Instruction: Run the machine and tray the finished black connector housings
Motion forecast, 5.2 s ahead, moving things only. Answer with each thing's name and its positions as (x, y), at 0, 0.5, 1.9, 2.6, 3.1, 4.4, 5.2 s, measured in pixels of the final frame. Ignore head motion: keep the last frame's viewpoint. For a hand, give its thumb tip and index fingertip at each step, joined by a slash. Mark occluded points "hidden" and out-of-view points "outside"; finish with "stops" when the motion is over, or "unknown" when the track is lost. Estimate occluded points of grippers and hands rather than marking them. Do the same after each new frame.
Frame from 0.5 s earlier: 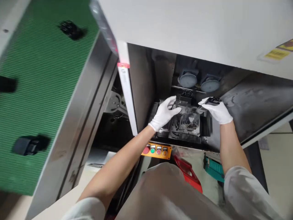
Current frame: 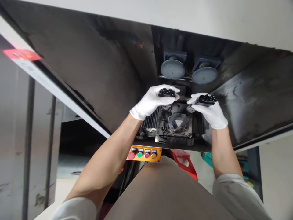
black connector housing: (167, 93) (168, 94) outside outside outside stops
black connector housing: (207, 100) (207, 101) hidden outside outside stops
black connector housing: (72, 212) (72, 212) (72, 212) (72, 212) hidden hidden (171, 93)
black connector housing: (79, 197) (79, 197) (79, 197) (79, 197) (79, 197) (208, 100) (213, 99)
left hand: (178, 103)/(178, 90) (182, 105)/(179, 98) outside outside (67, 219)/(60, 208) (180, 77)/(170, 86) (185, 91)/(181, 95)

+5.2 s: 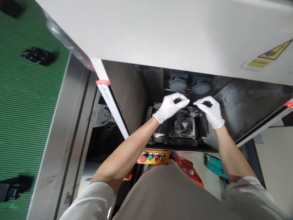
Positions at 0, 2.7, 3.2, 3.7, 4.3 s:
black connector housing: (207, 104) hidden hidden outside hidden

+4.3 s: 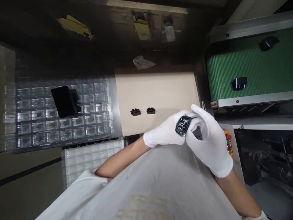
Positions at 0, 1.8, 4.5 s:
black connector housing: (183, 125) outside hidden
left hand: (184, 138)/(198, 120) (263, 166)/(248, 161) (134, 116)/(125, 104)
right hand: (191, 129)/(191, 105) outside unknown

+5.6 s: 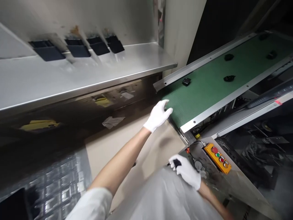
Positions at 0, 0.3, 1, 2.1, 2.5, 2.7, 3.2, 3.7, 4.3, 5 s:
black connector housing: (177, 163) (196, 155) (178, 134) (148, 171) (148, 172) (141, 167) (133, 163) (134, 167) (141, 177) (134, 181)
black connector housing: (186, 81) (183, 90) (160, 144) outside (87, 207) (99, 190) (102, 178) (98, 186) (91, 209) (87, 213)
left hand: (171, 109)/(168, 101) (191, 85)/(189, 80) (169, 149)/(156, 136) outside (101, 207)/(96, 184) (113, 187)/(107, 169) (113, 179)/(112, 153) (109, 193)/(101, 162) (108, 212)/(98, 171) (105, 200)/(87, 179)
right hand: (179, 172)/(170, 162) (199, 160)/(189, 148) (171, 142)/(172, 126) (125, 192)/(134, 163) (127, 191)/(134, 160) (125, 178)/(124, 156) (124, 171)/(112, 149) (120, 183)/(115, 160) (119, 192)/(119, 164) unknown

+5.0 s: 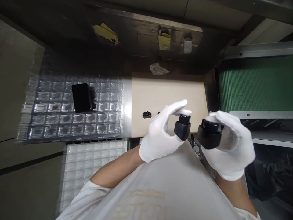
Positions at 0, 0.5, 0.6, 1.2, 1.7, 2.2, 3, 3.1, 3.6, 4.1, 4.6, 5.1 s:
black connector housing: (201, 128) (191, 128) (191, 128) (195, 123) (203, 131) (197, 152) (195, 140) (187, 143) (201, 124) (198, 119) stops
black connector housing: (183, 127) (181, 126) (180, 125) (170, 121) (173, 129) (176, 131) (173, 127) (173, 126) (168, 112) (168, 116) (177, 115) (175, 117)
slim utility knife: (211, 116) (211, 116) (211, 116) (211, 116) (211, 116) (211, 116) (211, 116) (211, 116) (211, 116) (211, 116) (214, 115) (214, 122)
left hand: (193, 127)/(184, 101) (185, 127)/(180, 114) (184, 126)/(179, 115) (182, 128)/(181, 119) (185, 135)/(187, 125) (180, 128)/(186, 123) (178, 125)/(185, 124) (177, 125)/(185, 124) (177, 112)/(176, 113) (171, 112)/(170, 115) (186, 123)/(179, 113) (187, 124)/(186, 113)

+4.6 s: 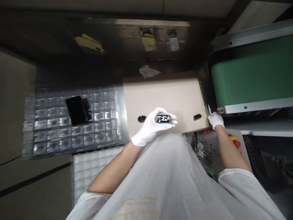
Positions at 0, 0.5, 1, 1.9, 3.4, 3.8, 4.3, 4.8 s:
black connector housing: (163, 119) (159, 122) (158, 123) (155, 125) (159, 123) (157, 120) (176, 118) (187, 116)
slim utility knife: (210, 111) (207, 120) (168, 175) hidden hidden (151, 164) (206, 131) (211, 117)
left hand: (174, 126)/(167, 116) (170, 129)/(171, 116) (171, 129)/(171, 114) (167, 127)/(162, 109) (169, 127)/(163, 108) (168, 124)/(165, 109) (180, 123)/(179, 118) (188, 119)/(189, 112)
right hand: (209, 116)/(211, 117) (208, 124)/(212, 116) (224, 168)/(206, 169) (166, 157)/(157, 153) (166, 154)/(160, 149) (195, 141)/(192, 136) (208, 129)/(205, 124) (209, 115)/(207, 112)

